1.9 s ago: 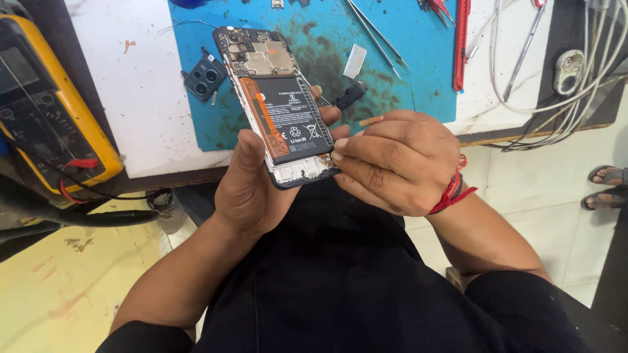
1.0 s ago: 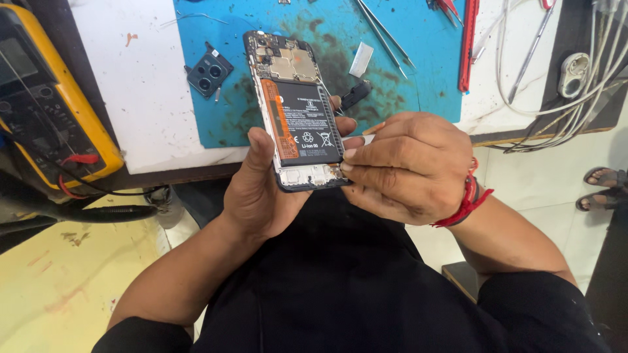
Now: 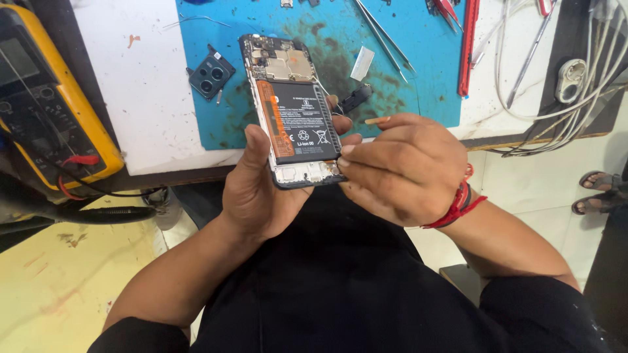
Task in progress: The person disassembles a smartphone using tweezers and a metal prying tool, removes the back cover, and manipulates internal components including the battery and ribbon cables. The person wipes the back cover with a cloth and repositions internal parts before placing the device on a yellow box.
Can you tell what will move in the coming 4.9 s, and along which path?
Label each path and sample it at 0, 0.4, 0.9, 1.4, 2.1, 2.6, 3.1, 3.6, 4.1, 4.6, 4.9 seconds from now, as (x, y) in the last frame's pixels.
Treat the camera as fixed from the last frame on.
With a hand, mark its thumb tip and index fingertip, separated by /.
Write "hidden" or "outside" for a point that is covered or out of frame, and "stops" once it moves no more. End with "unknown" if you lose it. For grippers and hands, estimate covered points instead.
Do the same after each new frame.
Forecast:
opened smartphone: (292, 110) (296, 113) (299, 113) (300, 114) (297, 113) (294, 113) (297, 115) (294, 116) (213, 93) (227, 113) (224, 104)
small circuit board with white cable: hidden hidden hidden hidden hidden hidden hidden hidden hidden (327, 171) (349, 151)
left hand: (248, 129)/(314, 91) (246, 130)/(317, 94) (250, 125)/(327, 108) (251, 127)/(330, 107) (253, 128)/(325, 104) (251, 134)/(322, 103) (246, 138)/(322, 96) (249, 140)/(324, 103) (182, 152)/(242, 63) (166, 176)/(277, 99) (188, 170)/(260, 77)
right hand: (342, 177)/(347, 164) (337, 174)/(353, 167) (337, 173)/(350, 169) (338, 180)/(345, 173) (338, 176)/(347, 170) (338, 178)/(348, 169) (340, 178)/(357, 167) (343, 177)/(348, 169) (374, 118)/(387, 88) (314, 152)/(300, 136) (348, 134)/(340, 118)

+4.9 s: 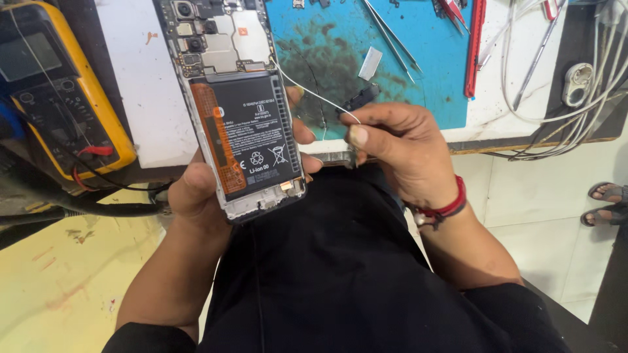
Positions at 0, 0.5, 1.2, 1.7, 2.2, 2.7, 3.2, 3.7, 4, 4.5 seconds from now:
opened smartphone: (235, 106) (232, 103) (230, 107) (236, 119) (232, 125) (218, 115) (247, 96) (257, 94) (264, 93) (258, 95)
small circuit board with white cable: (354, 155) (330, 175) (330, 179) (333, 178) (328, 175) (322, 173) (324, 151) (316, 147) (320, 150) (321, 153)
left hand: (200, 170)/(269, 81) (262, 211)/(286, 89) (279, 213)/(285, 91) (293, 225)/(289, 97) (292, 227)/(288, 102) (268, 216)/(271, 86) (302, 181)/(305, 120) (309, 158)/(310, 145) (309, 156)/(312, 144) (311, 161)/(313, 147)
right hand: (354, 138)/(345, 122) (344, 161)/(337, 148) (346, 158)/(341, 152) (348, 155)/(345, 151) (344, 154)/(343, 148) (340, 150)/(322, 149) (345, 144)/(333, 141) (337, 143)/(329, 142) stops

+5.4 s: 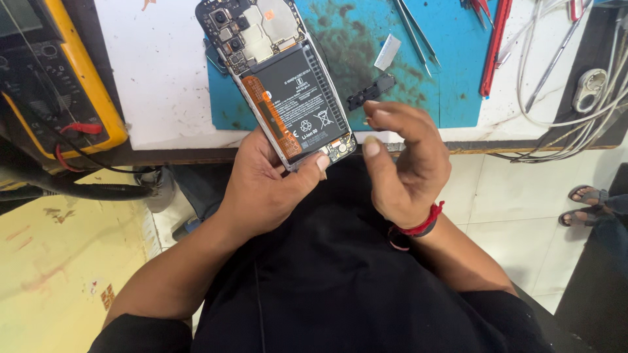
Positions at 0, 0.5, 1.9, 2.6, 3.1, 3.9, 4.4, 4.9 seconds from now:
opened smartphone: (278, 83) (279, 85) (272, 85) (127, 66) (132, 76) (250, 77) (299, 100) (301, 104)
yellow box: hidden hidden hidden hidden hidden (331, 80) (317, 91) (317, 91)
small circuit board with white cable: (339, 149) (338, 154) (330, 157) (241, 106) (256, 120) (331, 112) (362, 93) (357, 93)
left hand: (323, 160)/(320, 135) (324, 164)/(327, 136) (324, 166)/(326, 144) (227, 129)/(224, 131) (241, 141)/(237, 137) (315, 138)/(312, 128) (378, 206)/(376, 170) (327, 141)/(317, 73)
right hand: (370, 141)/(380, 119) (333, 160)/(352, 137) (338, 156)/(344, 142) (380, 80)/(408, 48) unknown

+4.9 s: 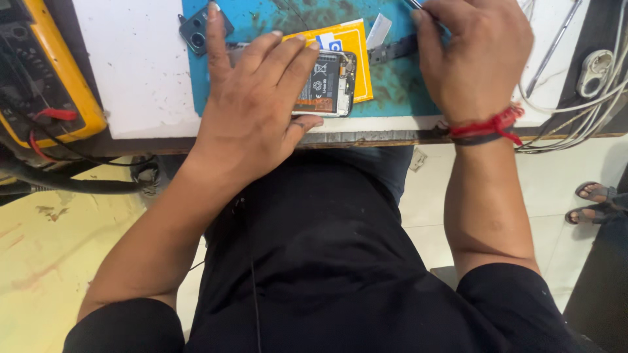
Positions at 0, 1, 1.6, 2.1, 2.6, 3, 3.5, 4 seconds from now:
opened smartphone: (289, 82) (280, 81) (274, 80) (271, 81) (277, 80) stops
metal tweezers: (418, 6) (327, 59) (279, 45) (285, 24) (310, 3) (315, 4) stops
left hand: (317, 123)/(307, 48) (285, 120)/(229, 51) (287, 120)/(243, 63) (288, 120)/(241, 59) (292, 122)/(244, 55) stops
right hand: (432, 27)/(433, 19) (326, 77)/(333, 61) (307, 68)/(313, 59) (305, 49)/(316, 46) (322, 32)/(334, 34) (330, 29)/(338, 28) stops

